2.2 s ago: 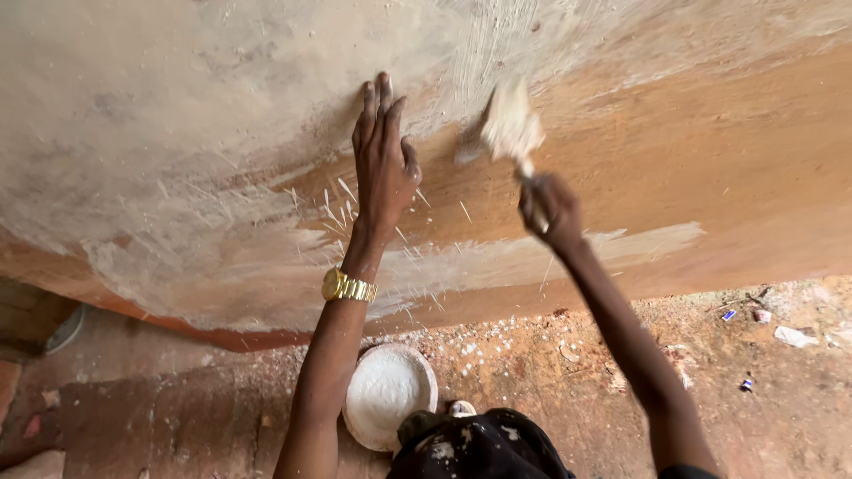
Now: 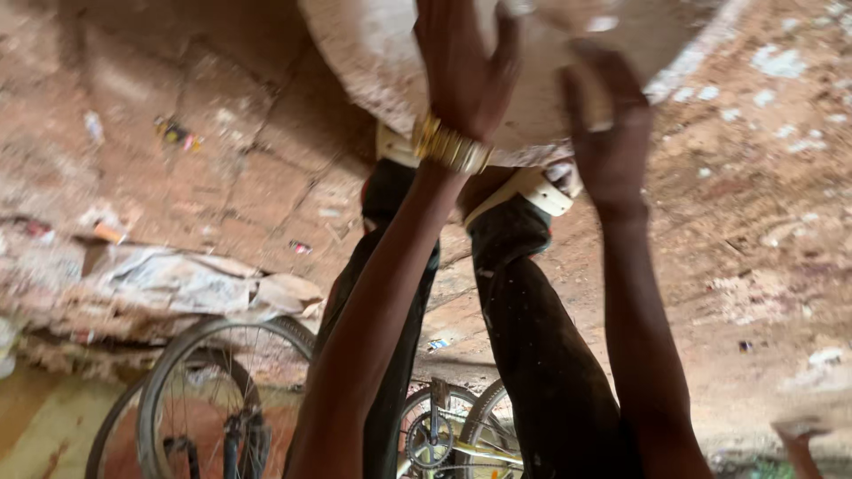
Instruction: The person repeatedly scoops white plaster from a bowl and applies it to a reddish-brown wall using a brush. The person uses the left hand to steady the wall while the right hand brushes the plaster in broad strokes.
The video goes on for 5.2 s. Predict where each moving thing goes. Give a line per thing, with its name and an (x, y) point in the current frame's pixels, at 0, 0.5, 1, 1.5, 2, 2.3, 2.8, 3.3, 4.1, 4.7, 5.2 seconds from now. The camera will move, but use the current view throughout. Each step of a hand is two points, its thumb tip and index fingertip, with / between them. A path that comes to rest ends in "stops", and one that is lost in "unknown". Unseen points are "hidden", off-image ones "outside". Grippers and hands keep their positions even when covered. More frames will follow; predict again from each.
plaster-covered paintbrush: (586, 19) (572, 7) (536, 51) (658, 67) outside outside (645, 5) (647, 10) outside outside outside
round bowl of white plaster: (526, 40) (526, 40) (526, 40) (526, 40) (526, 40) (526, 40) (526, 40) outside outside (395, 2) (395, 2)
left hand: (512, 15)/outside outside outside outside unknown
right hand: (568, 68)/(569, 46) (539, 93)/(556, 58) (505, 87)/(517, 62) (630, 154)/(642, 124) outside outside (736, 32)/(694, 14) (795, 34)/outside outside outside outside

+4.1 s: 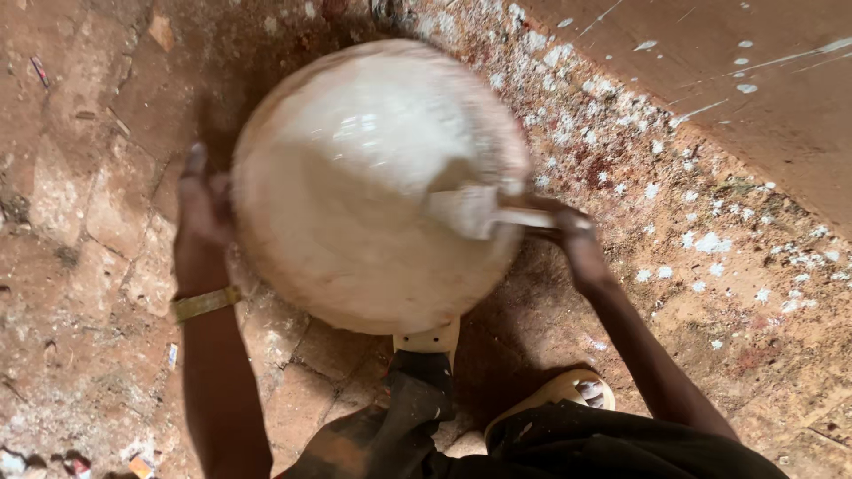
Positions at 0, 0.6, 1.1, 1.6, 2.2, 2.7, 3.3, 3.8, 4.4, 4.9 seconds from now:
plaster-covered paintbrush: (487, 213) (446, 190) outside outside outside outside outside outside outside hidden
round bowl of white plaster: (382, 186) (362, 222) stops
left hand: (199, 146)/(258, 162) (162, 199)/(157, 199) outside unknown
right hand: (563, 202)/(531, 200) (446, 194)/(447, 177) outside outside outside outside outside outside outside outside

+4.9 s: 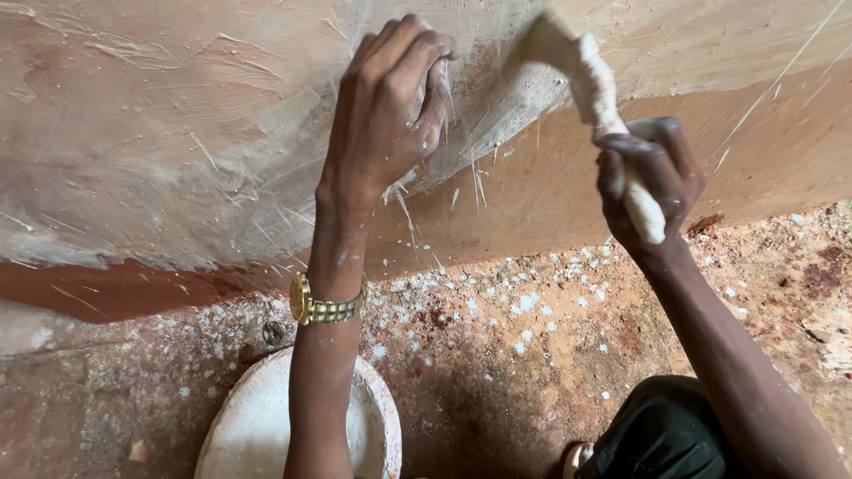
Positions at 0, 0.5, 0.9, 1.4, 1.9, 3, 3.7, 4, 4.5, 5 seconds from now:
plaster-covered paintbrush: (599, 104) (584, 105) (447, 191) (670, 103) (500, 203) (431, 233) (463, 234) (480, 256) (490, 152) (431, 198)
left hand: (436, 70)/(449, 62) (376, 94)/(379, 69) (396, 139)/(391, 88) (440, 104)/(455, 59) (415, 73)/(422, 49) (362, 165)/(405, 82) (416, 112)/(444, 38) (420, 109)/(429, 47) (359, 112)/(336, 28) (333, 106)/(326, 37)
right hand: (596, 142)/(602, 144) (569, 151)/(573, 145) (469, 228)/(449, 218) (671, 134)/(672, 145) (524, 230)/(513, 233) (455, 266)/(438, 250) (484, 259)/(480, 243) (480, 269)/(473, 260) (500, 176)/(504, 173) (470, 240)/(459, 236)

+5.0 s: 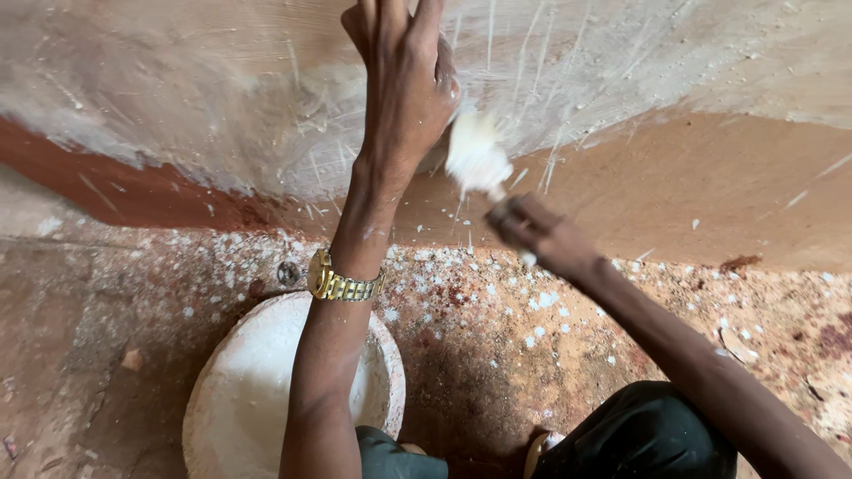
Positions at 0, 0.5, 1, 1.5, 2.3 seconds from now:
plaster-covered paintbrush: (485, 173) (486, 145) (419, 218) (451, 153) (546, 111)
left hand: (425, 50)/outside (411, 46)/(422, 26) (332, 94)/(336, 76) (323, 124)/(284, 79) (347, 130)/(300, 78)
right hand: (515, 225)/(503, 218) (497, 195)/(493, 184) (442, 252)/(419, 241) (477, 209)/(460, 200) (536, 181)/(540, 172)

